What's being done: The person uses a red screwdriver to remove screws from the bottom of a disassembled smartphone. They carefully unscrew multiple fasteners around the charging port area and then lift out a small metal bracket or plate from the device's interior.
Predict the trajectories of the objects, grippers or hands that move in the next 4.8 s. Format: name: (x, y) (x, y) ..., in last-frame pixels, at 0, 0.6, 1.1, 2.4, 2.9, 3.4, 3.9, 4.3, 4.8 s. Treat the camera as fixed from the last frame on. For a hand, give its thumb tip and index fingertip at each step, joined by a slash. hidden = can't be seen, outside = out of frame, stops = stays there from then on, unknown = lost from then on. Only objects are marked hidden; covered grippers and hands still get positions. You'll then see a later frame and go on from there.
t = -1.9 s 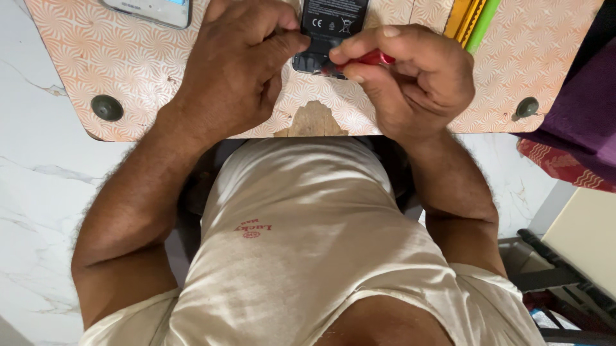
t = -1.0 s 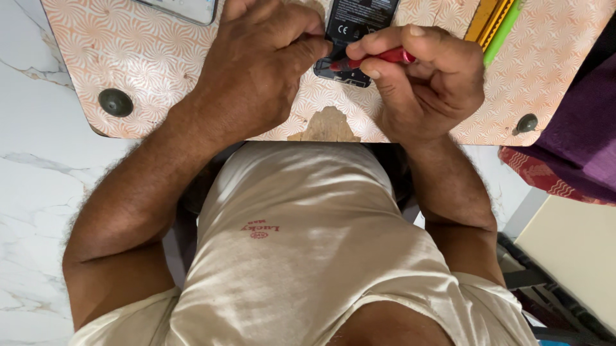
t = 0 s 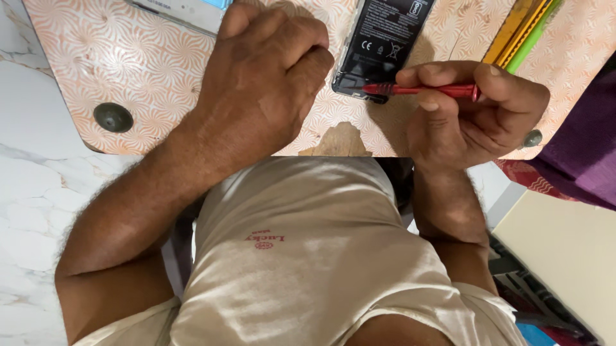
red precision screwdriver: (416, 90) (420, 82) (410, 88) (360, 120) (341, 107) (347, 106) (359, 104) stops
left hand: (317, 70)/(320, 65) (311, 73)/(314, 65) (314, 71)/(313, 66) (327, 80)/(340, 66) (324, 80)/(338, 66) (323, 82)/(337, 68) (327, 81)/(338, 68) stops
right hand: (435, 97)/(489, 74) (441, 89)/(495, 62) (427, 95)/(482, 72) (347, 148)/(371, 125) (349, 133)/(353, 124) (367, 134)/(374, 114) (357, 130)/(372, 109) (356, 127)/(376, 105) (358, 131)/(372, 116)

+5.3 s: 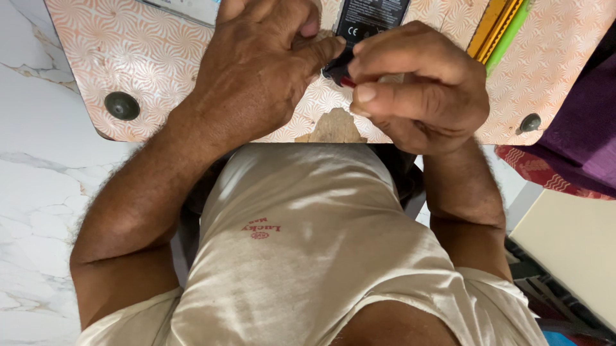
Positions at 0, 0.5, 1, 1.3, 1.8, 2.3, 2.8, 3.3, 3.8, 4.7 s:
red precision screwdriver: (348, 83) (352, 80) (350, 79) (354, 81) (353, 78) (352, 75) hidden hidden hidden (384, 55)
left hand: (324, 66)/(332, 49) (324, 63)/(333, 48) (325, 63)/(335, 46) (323, 64)/(333, 47) (320, 65)/(333, 44) (318, 62)/(332, 43) (324, 63)/(331, 45) (320, 66)/(331, 44) (320, 63)/(330, 43) (306, 68)/(331, 32)
right hand: (354, 100)/(364, 89) (361, 98)/(368, 85) (356, 94)/(364, 84) (357, 92)/(367, 76) (360, 94)/(358, 80) (358, 83)/(366, 70) (349, 96)/(355, 84) (358, 84)/(365, 71) (361, 85)/(373, 65) (397, 59)/(430, 22)

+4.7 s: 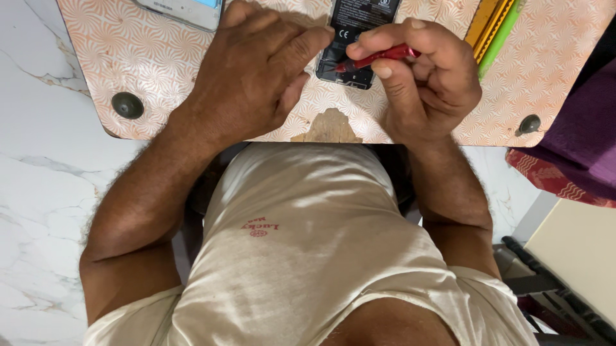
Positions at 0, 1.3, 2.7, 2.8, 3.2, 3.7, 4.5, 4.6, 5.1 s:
red precision screwdriver: (373, 59) (364, 54) (365, 44) (361, 49) (359, 55) (361, 56) (356, 57) (355, 58) (364, 56)
left hand: (302, 73)/(322, 38) (304, 71)/(318, 3) (333, 62)/(326, 35) (330, 63)/(326, 33) (312, 60)/(321, 29) (314, 62)/(324, 38) (319, 74)/(331, 50) (310, 60)/(318, 38) outside
right hand: (387, 62)/(414, 27) (376, 34)/outside (370, 32)/outside (369, 32)/outside (368, 29)/outside (366, 28)/outside (359, 27)/(375, 10) (359, 27)/(376, 8) (370, 32)/outside

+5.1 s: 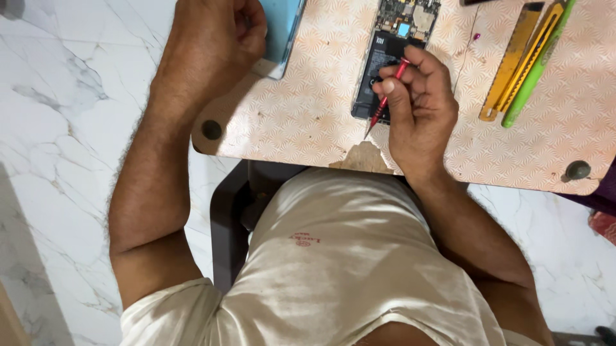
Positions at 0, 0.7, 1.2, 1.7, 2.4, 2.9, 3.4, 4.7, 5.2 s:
red precision screwdriver: (386, 98) (421, 103) (435, 111) (447, 106) (444, 106) (448, 108) (446, 109) (419, 118) (403, 121)
left hand: (254, 32)/(256, 26) (320, 117)/(328, 99) (349, 127)/(356, 102) (347, 126)/(356, 105) (346, 116)/(358, 102) (344, 118)/(359, 101) (346, 119)/(360, 101) (347, 124)/(355, 102) (350, 122)/(351, 102)
right hand: (391, 80)/(408, 52) (438, 93)/(466, 70) (444, 112)/(482, 91) (457, 107)/(492, 91) (459, 103)/(498, 86) (462, 102)/(501, 91) (455, 109)/(495, 95) (421, 133)/(440, 112) (408, 141)/(416, 132)

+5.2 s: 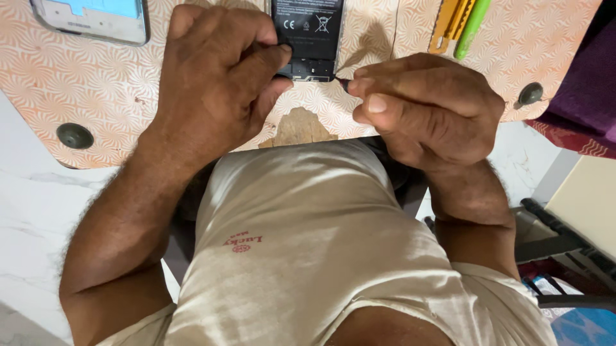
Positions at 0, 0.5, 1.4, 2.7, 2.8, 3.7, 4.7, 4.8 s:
red precision screwdriver: (350, 87) (361, 87) (361, 86) (366, 94) (366, 96) (365, 91) (358, 90) (352, 92)
right hand: (361, 114)/(369, 102) (357, 111)/(377, 85) (360, 110)/(376, 87) (370, 102)/(387, 85) (370, 101)/(385, 84) (382, 102)/(384, 88) (363, 99)/(376, 85) (366, 99)/(375, 85)

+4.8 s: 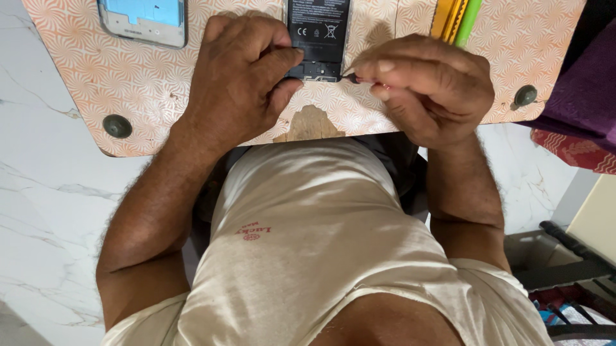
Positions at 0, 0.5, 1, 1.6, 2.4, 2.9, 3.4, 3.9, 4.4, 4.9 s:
red precision screwdriver: (359, 78) (360, 77) (358, 78) (360, 81) (365, 76) (379, 68) (406, 60) (412, 59) (446, 51) (413, 60)
left hand: (297, 91)/(294, 63) (294, 91)/(293, 63) (295, 91)/(293, 63) (296, 90)/(293, 61) (295, 90)/(293, 61) (295, 92)/(293, 62) (323, 96)/(332, 63) (351, 84)/(351, 66) (171, 37)/(173, 10) (278, 84)/(276, 50)
right hand: (371, 85)/(378, 70) (369, 82)/(373, 71) (365, 82)/(368, 70) (367, 89)/(372, 73) (373, 77)/(377, 57) (387, 68)/(398, 41) (423, 65)/(451, 29) (433, 65)/(463, 34) (473, 48)/(518, 5) (428, 62)/(457, 29)

